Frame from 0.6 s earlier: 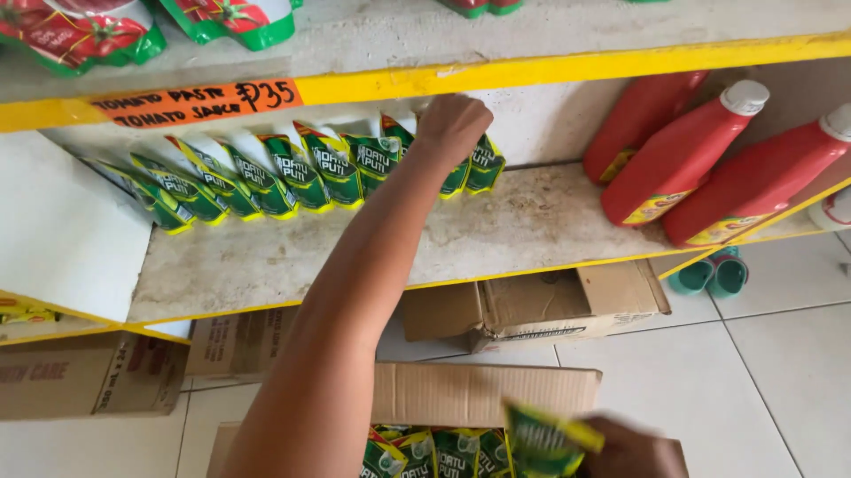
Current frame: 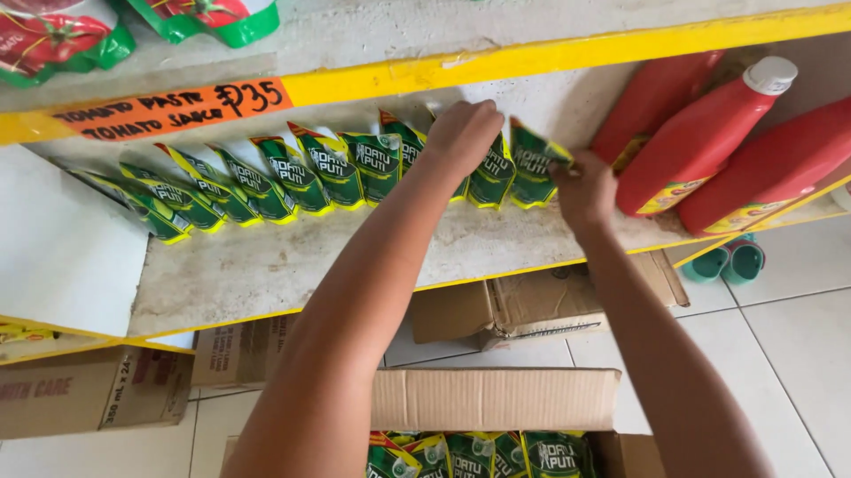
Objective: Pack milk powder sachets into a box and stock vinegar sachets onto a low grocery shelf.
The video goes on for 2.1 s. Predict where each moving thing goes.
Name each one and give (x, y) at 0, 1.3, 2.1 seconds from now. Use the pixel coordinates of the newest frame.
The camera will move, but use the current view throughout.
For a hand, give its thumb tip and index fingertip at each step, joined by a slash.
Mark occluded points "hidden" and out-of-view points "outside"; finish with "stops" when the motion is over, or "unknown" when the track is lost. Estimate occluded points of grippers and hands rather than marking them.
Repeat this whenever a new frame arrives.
green Datu Puti vinegar sachet: (535, 166) (548, 150) (548, 150)
green Datu Puti vinegar sachet: (492, 170) (511, 162) (505, 161)
left hand: (485, 129)/(496, 127) (462, 134)/(466, 133) (469, 131)/(483, 101)
right hand: (555, 168)/(560, 158) (545, 194)/(565, 177) (500, 195)/(530, 171)

